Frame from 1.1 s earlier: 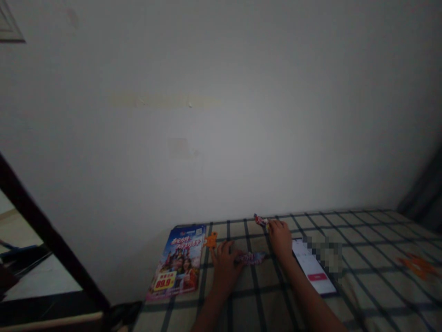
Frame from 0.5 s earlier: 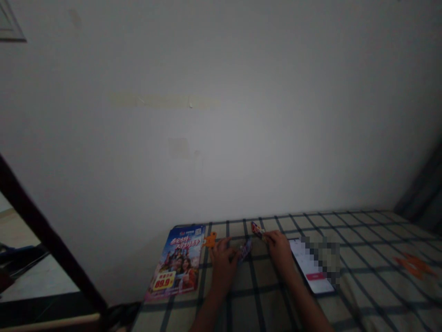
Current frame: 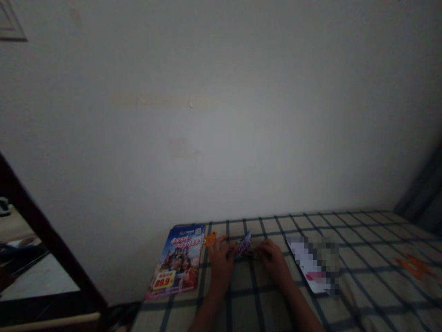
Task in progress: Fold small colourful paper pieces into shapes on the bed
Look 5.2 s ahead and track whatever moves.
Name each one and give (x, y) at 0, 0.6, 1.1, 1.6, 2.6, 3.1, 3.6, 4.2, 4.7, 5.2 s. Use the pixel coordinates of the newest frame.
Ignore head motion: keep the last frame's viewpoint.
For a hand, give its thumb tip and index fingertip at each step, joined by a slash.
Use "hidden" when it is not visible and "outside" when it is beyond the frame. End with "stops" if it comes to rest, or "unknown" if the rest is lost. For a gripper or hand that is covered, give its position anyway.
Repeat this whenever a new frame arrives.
purple patterned folded paper piece: (244, 243) (250, 245) (260, 233) (262, 231) (252, 241) (252, 243) stops
red and yellow folded paper piece: (253, 255) (251, 253) (254, 253) (255, 254) (245, 252) stops
left hand: (235, 248)/(236, 248) (242, 253)/(242, 246) (242, 258)/(244, 242) (242, 258)/(245, 252) (237, 248)/(240, 242) stops
right hand: (260, 251)/(255, 251) (261, 249)/(257, 249) (271, 243)/(269, 242) (270, 243)/(269, 240) (261, 247)/(262, 249) (261, 248)/(262, 249) (261, 248)/(262, 249) (261, 250)/(258, 249) stops

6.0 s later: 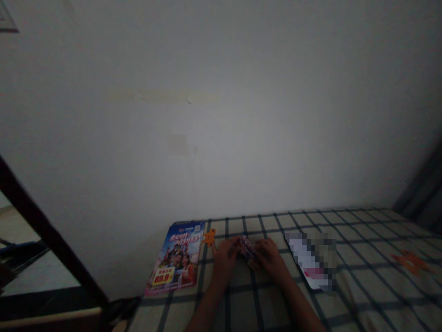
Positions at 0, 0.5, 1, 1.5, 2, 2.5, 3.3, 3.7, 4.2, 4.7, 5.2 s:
red and yellow folded paper piece: (245, 251) (245, 251) (249, 255) (249, 254) (250, 254) (250, 254) (251, 240) (267, 234) (264, 231) stops
left hand: (238, 247)/(240, 239) (245, 257)/(243, 236) (243, 253)/(240, 237) (247, 260)/(245, 239) (246, 259)/(247, 239) (245, 257)/(246, 240) (238, 252)/(239, 242) (236, 252)/(239, 246) (225, 248)/(220, 240) (223, 248)/(215, 238) (221, 246)/(208, 238)
right hand: (257, 253)/(254, 251) (260, 249)/(257, 246) (257, 250)/(253, 247) (257, 249)/(254, 245) (254, 252)/(251, 250) (254, 252)/(250, 250) (258, 248)/(259, 236) (271, 240)/(270, 236) (269, 242)/(266, 234) stops

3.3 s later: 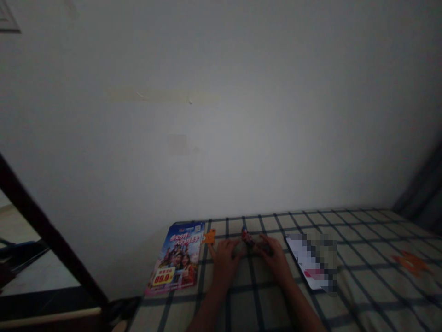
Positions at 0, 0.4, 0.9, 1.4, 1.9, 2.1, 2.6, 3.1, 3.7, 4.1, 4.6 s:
red and yellow folded paper piece: (251, 241) (267, 234) (264, 232) (263, 231) (263, 231) (263, 231) (263, 232) (263, 229) stops
colourful flyer with white back: (177, 257) (177, 257) (177, 257) (178, 256) (183, 254) (190, 249) (208, 242) (211, 240) (232, 246) (237, 255) (238, 254)
left hand: (238, 253)/(239, 242) (237, 252)/(239, 246) (226, 249)/(220, 240) (223, 248)/(215, 239) (221, 246)/(208, 238) (223, 247)/(214, 237) (235, 249)/(234, 240) (225, 249)/(223, 240) (236, 251)/(238, 244) (241, 258)/(242, 247) (240, 268)/(241, 252)
right hand: (258, 248)/(259, 237) (271, 241)/(270, 236) (269, 242)/(266, 234) (271, 243)/(267, 234) (271, 242)/(267, 233) (271, 245)/(264, 235) (273, 248)/(268, 244) (270, 249)/(264, 244) (269, 249)/(262, 241) (254, 264)/(246, 253) (252, 286)/(245, 258)

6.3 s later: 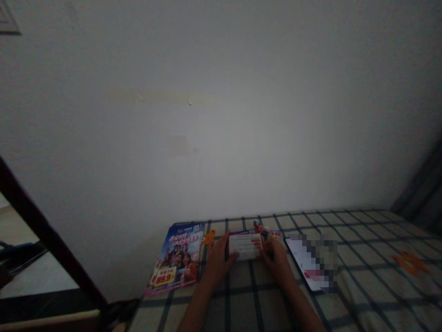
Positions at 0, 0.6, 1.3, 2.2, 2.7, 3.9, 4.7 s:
colourful flyer with white back: (244, 245) (244, 246) (246, 250) (248, 251) stops
left hand: (235, 253)/(229, 231) (233, 255)/(238, 247) (240, 258)/(241, 250) (240, 258)/(243, 254) (231, 254)/(235, 250) stops
right hand: (262, 248)/(263, 247) (259, 253)/(255, 247) (257, 257)/(253, 251) (258, 257)/(253, 247) stops

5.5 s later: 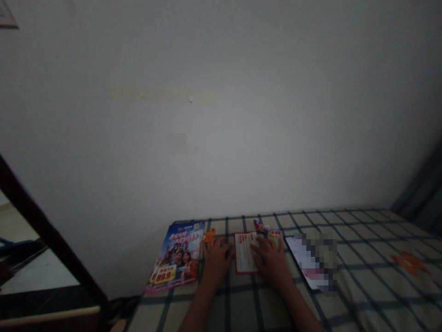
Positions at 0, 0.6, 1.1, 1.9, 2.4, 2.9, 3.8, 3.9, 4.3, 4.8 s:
right hand: (257, 257)/(251, 246) (256, 257)/(250, 247) (258, 258)/(251, 247) (256, 258)/(250, 247) (258, 256)/(250, 248) (261, 249)/(255, 247) (263, 255)/(255, 248) (265, 257)/(255, 248) (271, 267)/(255, 248) (272, 271)/(256, 246)

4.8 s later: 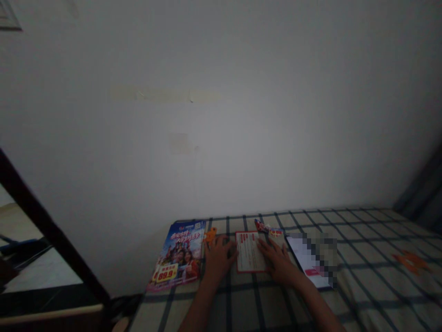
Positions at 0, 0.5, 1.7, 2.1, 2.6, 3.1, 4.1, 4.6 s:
left hand: (237, 252)/(236, 245) (237, 253)/(238, 244) (247, 263)/(248, 247) stops
right hand: (274, 270)/(257, 245) (272, 276)/(257, 253) (260, 246)/(257, 244) (261, 243)/(257, 237) (260, 243)/(257, 241) (261, 251)/(257, 244) (266, 279)/(260, 255) (266, 264)/(262, 262)

